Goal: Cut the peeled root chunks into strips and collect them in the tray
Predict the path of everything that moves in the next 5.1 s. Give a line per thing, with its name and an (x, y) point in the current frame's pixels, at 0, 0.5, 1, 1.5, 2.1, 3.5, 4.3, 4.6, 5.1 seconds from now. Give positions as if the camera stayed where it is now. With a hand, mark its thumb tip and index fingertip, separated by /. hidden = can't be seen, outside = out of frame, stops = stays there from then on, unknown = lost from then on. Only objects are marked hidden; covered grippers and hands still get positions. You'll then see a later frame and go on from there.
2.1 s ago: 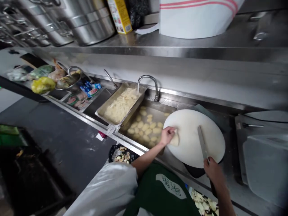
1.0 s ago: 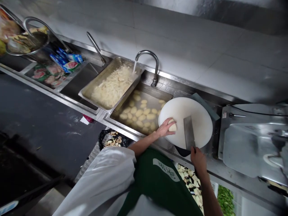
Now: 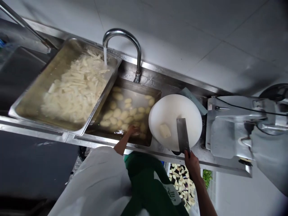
steel cleaver: (183, 137) (182, 135) (182, 135) (181, 136) (178, 141) (174, 140) (172, 140) (173, 135) (175, 134)
pale peeled root chunk: (165, 131) (165, 131) (165, 131) (171, 131) (172, 135) (172, 132) (172, 133) (174, 134) (178, 134)
round lotus root chunk with holes: hidden (155, 108) (167, 105) stops
left hand: (140, 124)/(138, 125) (157, 108)/(153, 105) (166, 122)/(160, 119) (176, 133)/(171, 125) (172, 135)/(171, 135) (170, 135)/(171, 135) (168, 136)/(169, 136) (171, 136)/(172, 135) (172, 136)/(173, 136)
right hand: (185, 151)/(184, 153) (185, 149)/(184, 151) (184, 149)/(184, 151) (185, 151)/(183, 153) (184, 163)/(181, 163) (180, 160)/(178, 161) (178, 159)/(176, 161) (177, 151)/(177, 153) (179, 153)/(178, 155)

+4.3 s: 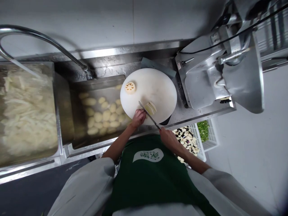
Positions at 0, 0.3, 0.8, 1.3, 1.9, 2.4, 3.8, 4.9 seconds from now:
steel cleaver: (150, 116) (150, 111) (150, 110) (149, 111) (149, 121) (155, 117) (150, 115) (145, 114)
pale peeled root chunk: (147, 111) (149, 111) (152, 108) (152, 108) (156, 108) (147, 106) (147, 110) (148, 109)
left hand: (145, 115)/(147, 114) (147, 114)/(149, 112) (149, 113)/(150, 112) (146, 114)/(149, 113) (154, 103)/(159, 102) (146, 108)/(147, 105) (143, 115)/(144, 114) (139, 116)/(141, 116)
right hand: (159, 130)/(160, 132) (158, 123)/(160, 124) (159, 124)/(160, 126) (158, 125)/(159, 127) (158, 130)/(158, 130) (162, 129)/(163, 130) (159, 130)/(160, 131) (154, 128)/(155, 129)

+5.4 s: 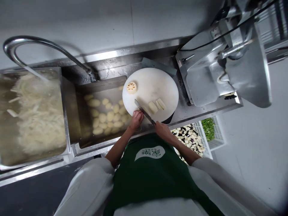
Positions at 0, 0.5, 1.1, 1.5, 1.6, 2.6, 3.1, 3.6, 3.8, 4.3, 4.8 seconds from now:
steel cleaver: (145, 113) (145, 120) (152, 112) (147, 115) (146, 114) (141, 113) (161, 108) (175, 113) (173, 109) (164, 106) (156, 109)
pale peeled root chunk: (153, 107) (159, 107) (153, 106) (153, 106) (153, 106) (153, 106) (153, 106) (159, 106) (158, 109) (155, 109) (154, 112)
left hand: (143, 116)/(144, 115) (162, 105)/(165, 105) (141, 109)/(137, 111) (142, 110)/(137, 112) (142, 110)/(137, 113) (140, 115)/(142, 115) (144, 111)/(140, 106) (163, 110)/(160, 100) (160, 117)/(161, 104) (159, 112)/(150, 101) (149, 110)/(141, 104)
right hand: (155, 126)/(156, 127) (155, 130)/(156, 129) (161, 126)/(162, 128) (159, 128)/(159, 129) (158, 127)/(157, 127) (152, 130)/(151, 128) (167, 124)/(167, 125) (178, 125)/(179, 128) (180, 122)/(180, 123) (174, 119)/(174, 119) (169, 121)/(168, 121)

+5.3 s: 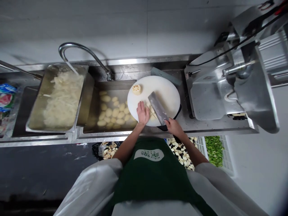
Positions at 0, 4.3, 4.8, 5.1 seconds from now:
steel cleaver: (158, 109) hidden hidden (161, 116)
pale peeled root chunk: (150, 113) (48, 99) hidden hidden
round lotus root chunk with holes: (137, 89) (137, 89) (137, 89) (139, 95)
left hand: (149, 109)/(145, 102) (59, 98)/(56, 97) (93, 85)/(97, 84) (144, 93)/(146, 86)

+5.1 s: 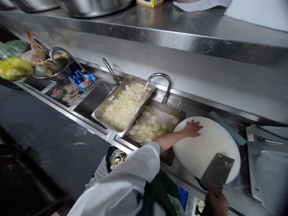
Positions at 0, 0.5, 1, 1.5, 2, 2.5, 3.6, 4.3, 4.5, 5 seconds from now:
steel cleaver: (217, 175) (216, 170) (206, 163) (210, 171) (200, 153) (205, 163) (192, 148) (205, 156) (204, 154) (202, 149)
round lotus root chunk with holes: (193, 134) (193, 146) (202, 160) (200, 161) (203, 159) (204, 159) (202, 159) (207, 160) (207, 159) (204, 158)
left hand: (201, 134)/(204, 128) (191, 153)/(195, 141) (202, 162)/(204, 162) (201, 161)/(204, 164) (200, 161)/(201, 162) (200, 162)/(201, 162) (195, 161)/(198, 161) (198, 156)/(196, 151) (193, 156)/(193, 153) (192, 155)/(193, 155)
right hand: (209, 189)/(212, 197) (216, 189)/(213, 189) (211, 186)/(208, 186) (221, 205)/(215, 202) (206, 177)/(203, 176) (211, 190)/(209, 191) (198, 173)/(195, 171) (206, 175)/(203, 175) (204, 175)/(202, 173) (202, 170)/(199, 169)

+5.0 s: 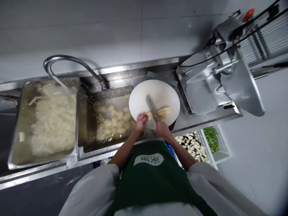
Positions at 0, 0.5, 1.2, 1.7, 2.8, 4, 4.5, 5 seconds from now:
steel cleaver: (152, 109) (150, 109) (148, 107) (143, 118) (160, 115) (155, 115) (154, 115) (154, 114)
round lotus root chunk with holes: (156, 114) (155, 114) (156, 114) hidden (150, 114) (148, 115) stops
right hand: (157, 123)/(157, 123) (155, 122)/(155, 122) (154, 120)/(154, 121) (152, 129)/(152, 128) (166, 127)/(166, 128) (161, 130)/(161, 130) (162, 131)/(160, 129) (161, 130)/(159, 128)

